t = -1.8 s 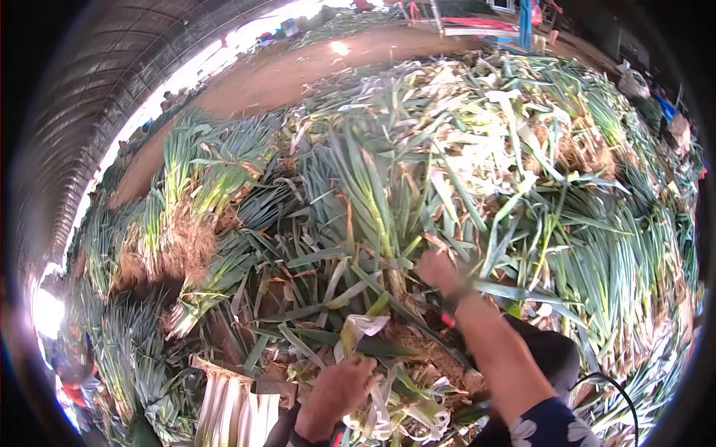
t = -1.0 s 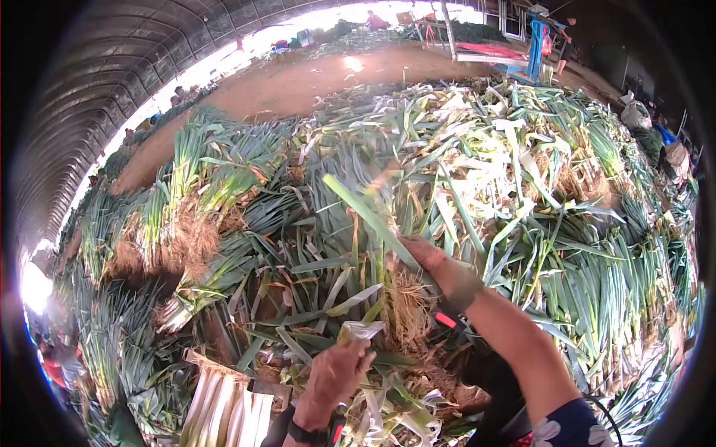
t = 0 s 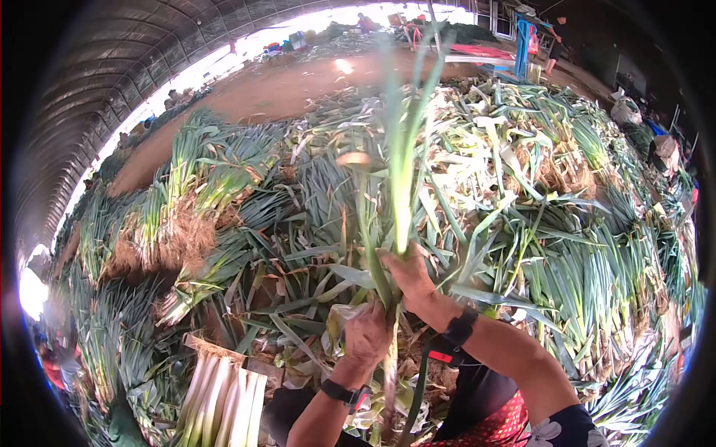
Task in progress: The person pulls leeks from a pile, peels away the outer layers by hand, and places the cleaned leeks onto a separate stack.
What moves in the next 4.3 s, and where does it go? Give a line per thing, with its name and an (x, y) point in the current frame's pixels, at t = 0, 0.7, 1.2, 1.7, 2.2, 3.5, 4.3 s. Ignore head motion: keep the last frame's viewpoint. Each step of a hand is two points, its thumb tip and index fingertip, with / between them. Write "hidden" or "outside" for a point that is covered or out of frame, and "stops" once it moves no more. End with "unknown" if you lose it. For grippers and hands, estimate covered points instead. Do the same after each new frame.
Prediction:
thick leek with green leaves: (397, 268) (488, 245) (508, 244) (453, 265) (425, 272) (478, 253) (481, 260)
left hand: (391, 310)/(385, 305) (287, 317)/(281, 318) (324, 316)/(310, 294) (407, 328)/(400, 313) (422, 312)/(410, 286) (365, 319)/(356, 325) (436, 323)/(438, 306)
right hand: (384, 255)/(396, 244) (541, 205)/(534, 206) (548, 198)/(528, 183) (458, 216)/(443, 220) (430, 245)/(415, 240) (503, 200)/(490, 204) (506, 201)/(490, 203)

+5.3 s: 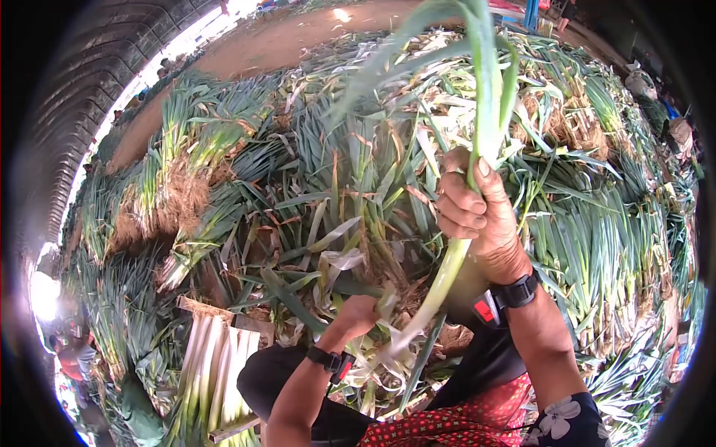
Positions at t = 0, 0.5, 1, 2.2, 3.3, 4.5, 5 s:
thick leek with green leaves: (467, 229) (512, 209) (525, 201) (509, 219) (520, 191) (503, 200) (486, 207)
left hand: (382, 313)/(380, 310) (379, 297)/(373, 300) (354, 292)/(348, 288) (390, 378)/(392, 342) (233, 348)/(205, 313) (356, 318)/(351, 307) (430, 279)/(420, 244)
right hand: (486, 160)/(454, 165) (557, 134)/(544, 136) (572, 136)/(560, 135) (527, 165)/(528, 174) (581, 178)/(574, 189) (568, 144)/(557, 155) (539, 150)/(477, 143)

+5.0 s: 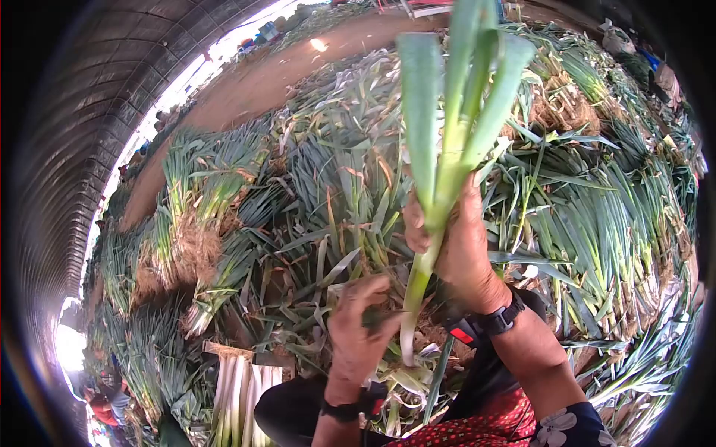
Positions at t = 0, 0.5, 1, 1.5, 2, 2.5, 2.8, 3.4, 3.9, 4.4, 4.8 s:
thick leek with green leaves: (431, 240) (395, 241) (389, 247) (387, 260) (396, 248) (404, 247) (376, 264) (374, 275) (416, 254) (439, 246) (428, 247)
left hand: (400, 309)/(382, 281) (414, 313)/(394, 303) (406, 317)/(388, 301) (411, 332)/(397, 319) (388, 336)/(374, 331) (340, 324)/(324, 308) (388, 302)/(373, 274) (386, 317)/(385, 314) (316, 331)/(313, 330) (400, 345)/(398, 331) (412, 339)/(418, 321)
right hand: (480, 168)/(414, 179) (424, 204)/(375, 216) (398, 214)/(373, 226) (383, 232)/(374, 229) (394, 221)/(383, 216) (406, 208)/(397, 197) (371, 247)/(368, 224) (354, 266)/(353, 253) (397, 223)/(395, 218) (419, 194)/(419, 192) (407, 201)/(407, 199)

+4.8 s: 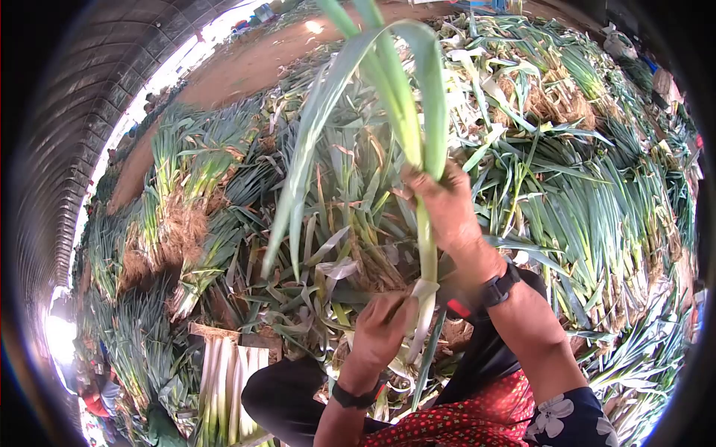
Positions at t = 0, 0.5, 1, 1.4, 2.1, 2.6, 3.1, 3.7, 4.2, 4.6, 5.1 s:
thick leek with green leaves: (425, 218) (475, 193) (494, 184) (477, 190) (444, 207) (459, 210) (491, 190) (493, 208) (493, 201) (490, 197) (477, 209)
left hand: (406, 317)/(413, 297) (317, 354)/(311, 348) (194, 329)/(193, 324) (326, 290)/(323, 275) (399, 284)/(395, 270) (358, 298)/(362, 299) (274, 326)/(275, 327) (395, 340)/(404, 318) (334, 322)/(340, 321) (315, 325)/(297, 314) (384, 337)/(374, 328)
right hand: (406, 168)/(405, 168) (509, 123)/(508, 120) (564, 137)/(551, 126) (559, 126)/(517, 105) (486, 139)/(435, 140) (491, 136)/(449, 134) (560, 125)/(528, 121) (559, 123)/(531, 128) (564, 126)/(537, 124) (557, 125)/(530, 123) (539, 124)/(504, 123)

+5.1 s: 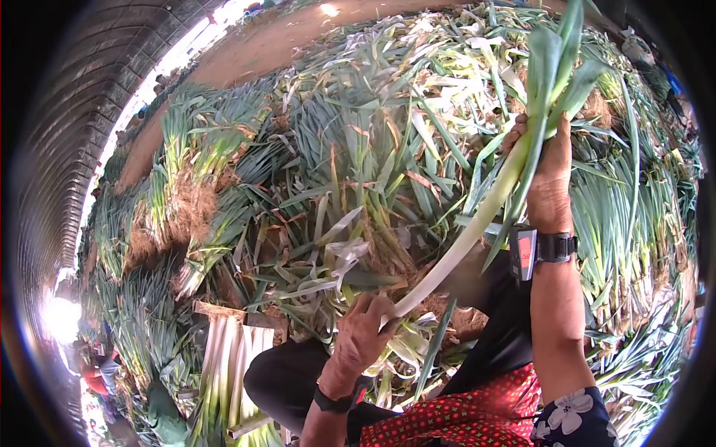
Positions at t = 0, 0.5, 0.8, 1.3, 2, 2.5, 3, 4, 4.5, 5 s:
thick leek with green leaves: (500, 192) (497, 199) (490, 188) (488, 195) (474, 189) (475, 186) (475, 193) (482, 181) (328, 286) (231, 347)
left hand: (397, 321)/(388, 311) (403, 350)/(394, 342) (370, 335)/(369, 332) (376, 337)/(374, 341) (321, 322)/(300, 294) (366, 300)/(362, 273) (388, 307)/(383, 283) (330, 331)/(329, 326) (285, 308)/(277, 269) (188, 385)/(183, 367)
right hand: (563, 113)/(529, 109) (545, 112)/(523, 117) (533, 115)/(525, 120) (536, 118)/(531, 120) (546, 120)/(539, 122) (519, 122)/(516, 132) (513, 121)/(514, 125) (500, 117)/(502, 120) (322, 292)/(307, 274) (501, 152)/(495, 143)

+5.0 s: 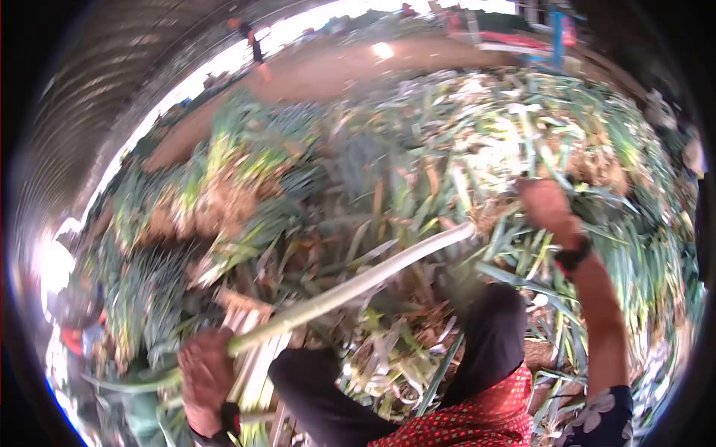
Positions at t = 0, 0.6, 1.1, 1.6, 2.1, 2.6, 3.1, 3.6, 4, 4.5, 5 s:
thick leek with green leaves: (280, 324) (147, 393) (208, 397) (208, 391) hidden hidden hidden hidden hidden hidden hidden
leek with green leaves: hidden hidden hidden hidden hidden (403, 247) (405, 240) (420, 265) (446, 257) (446, 241) (489, 230)
left hand: (220, 352)/(223, 332) (142, 432)/(128, 420) (215, 418)/(209, 409) (223, 410)/(215, 402) (188, 366)/(187, 359) (399, 287)/(392, 283) (408, 283)/(399, 277) (424, 313)/(417, 306) (443, 311)/(446, 303) (441, 290)/(433, 268) (404, 280)/(408, 289)
right hand: (527, 204)/(524, 197) (515, 240)/(512, 233) (437, 246)/(427, 241) (350, 290)/(336, 281) (384, 253)/(374, 243) (480, 191)/(470, 197) (478, 197)/(470, 205) (483, 199)/(472, 204) (462, 239)/(459, 237) (443, 229)/(441, 225) (501, 193)/(503, 191)

